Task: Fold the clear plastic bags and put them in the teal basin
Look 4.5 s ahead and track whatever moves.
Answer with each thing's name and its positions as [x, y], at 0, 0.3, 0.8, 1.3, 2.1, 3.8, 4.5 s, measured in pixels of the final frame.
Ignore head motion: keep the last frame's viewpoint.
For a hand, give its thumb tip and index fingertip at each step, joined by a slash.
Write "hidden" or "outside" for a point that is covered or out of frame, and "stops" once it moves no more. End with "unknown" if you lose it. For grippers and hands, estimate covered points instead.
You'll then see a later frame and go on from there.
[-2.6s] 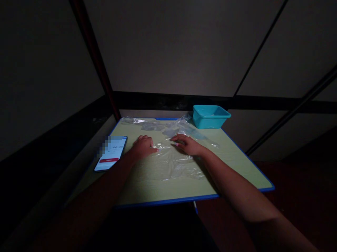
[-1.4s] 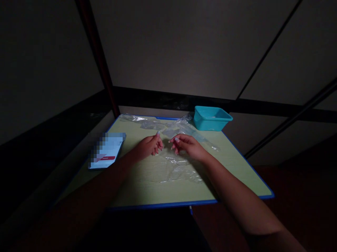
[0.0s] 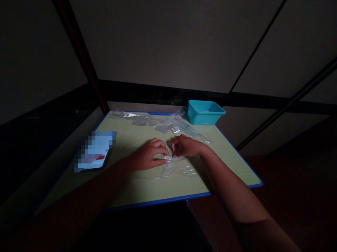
clear plastic bag: [167, 165] [170, 163] [170, 162] [159, 162] [153, 163] [153, 157] [156, 152]
left hand: [168, 162]/[171, 158] [167, 161]/[170, 157] [166, 157]/[163, 155] [148, 133]/[144, 139] [148, 130]/[147, 137] [156, 139]/[154, 145] [152, 150]/[149, 151]
right hand: [176, 157]/[174, 153] [177, 144]/[174, 141] [175, 144]/[177, 141] [168, 149]/[167, 148] [176, 195]/[163, 190] [168, 160]/[164, 163] [175, 157]/[167, 149]

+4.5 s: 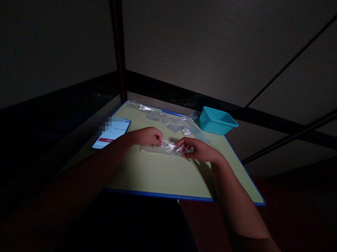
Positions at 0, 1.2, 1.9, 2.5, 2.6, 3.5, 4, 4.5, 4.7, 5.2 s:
clear plastic bag: [166, 148] [163, 146] [167, 145] [174, 147] [175, 147] [177, 146] [179, 146] [173, 146] stops
left hand: [162, 145]/[159, 146] [156, 117]/[151, 130] [166, 148]/[167, 136] [170, 151]/[176, 139] [170, 155]/[178, 144] [171, 157]/[179, 150] [172, 155]/[180, 144] [169, 150]/[174, 140] [167, 147]/[173, 137] [166, 145]/[170, 135]
right hand: [184, 156]/[177, 147] [175, 143]/[176, 146] [175, 143]/[177, 146] [185, 140]/[182, 141] [184, 139]/[182, 140] [185, 139]/[185, 141] [190, 132]/[193, 135] [177, 137]/[176, 143] [175, 141]/[176, 147] [182, 140]/[183, 148]

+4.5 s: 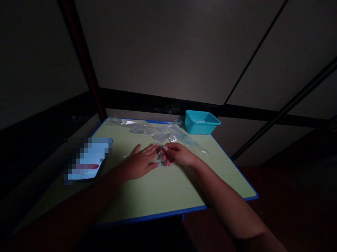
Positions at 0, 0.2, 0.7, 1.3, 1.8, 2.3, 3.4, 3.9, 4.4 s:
clear plastic bag: [160, 158] [160, 158] [160, 158] [158, 159] [150, 161] [146, 164] [150, 165] [156, 161] [152, 163]
right hand: [162, 148]/[163, 154] [161, 152]/[164, 158] [169, 149]/[171, 157] [171, 151]/[180, 161] [155, 163]/[153, 145] [153, 175]/[148, 156] [160, 177]/[149, 160] [165, 155]/[164, 154] [154, 179]/[156, 152]

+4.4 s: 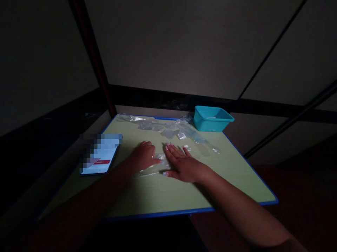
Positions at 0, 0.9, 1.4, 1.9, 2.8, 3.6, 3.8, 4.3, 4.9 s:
clear plastic bag: [161, 160] [160, 163] [158, 164] [158, 156] [168, 156] [174, 151] [174, 153] stops
left hand: [159, 161]/[153, 157] [160, 152]/[155, 156] [157, 160]/[158, 154] [161, 144]/[160, 150] [160, 137]/[168, 149] [169, 165]/[170, 148] [169, 163]/[170, 148] [170, 158]/[168, 143] [172, 163]/[169, 146]

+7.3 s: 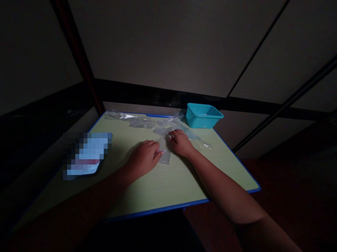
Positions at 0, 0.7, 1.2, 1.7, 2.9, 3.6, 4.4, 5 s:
clear plastic bag: [164, 150] [164, 150] [163, 149] [162, 149] [159, 151] [159, 152] [158, 152] [156, 153]
left hand: [161, 153]/[158, 155] [158, 150]/[154, 153] [158, 148]/[155, 150] [154, 148]/[155, 148] [154, 148]/[154, 134] [156, 149]/[157, 137] [153, 150]/[154, 135] unknown

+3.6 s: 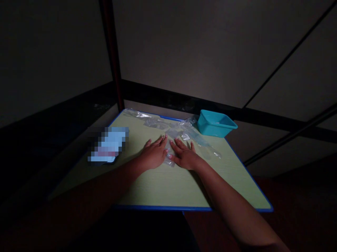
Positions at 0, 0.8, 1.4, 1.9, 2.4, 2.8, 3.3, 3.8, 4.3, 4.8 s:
right hand: [169, 156]/[170, 141] [170, 149]/[168, 137] [168, 152]/[165, 139] [171, 151]/[169, 137] [169, 173]/[164, 166] [168, 191]/[163, 168] [164, 188]/[164, 166] [163, 185]/[164, 164] [178, 154]/[167, 154] [195, 131]/[179, 138]

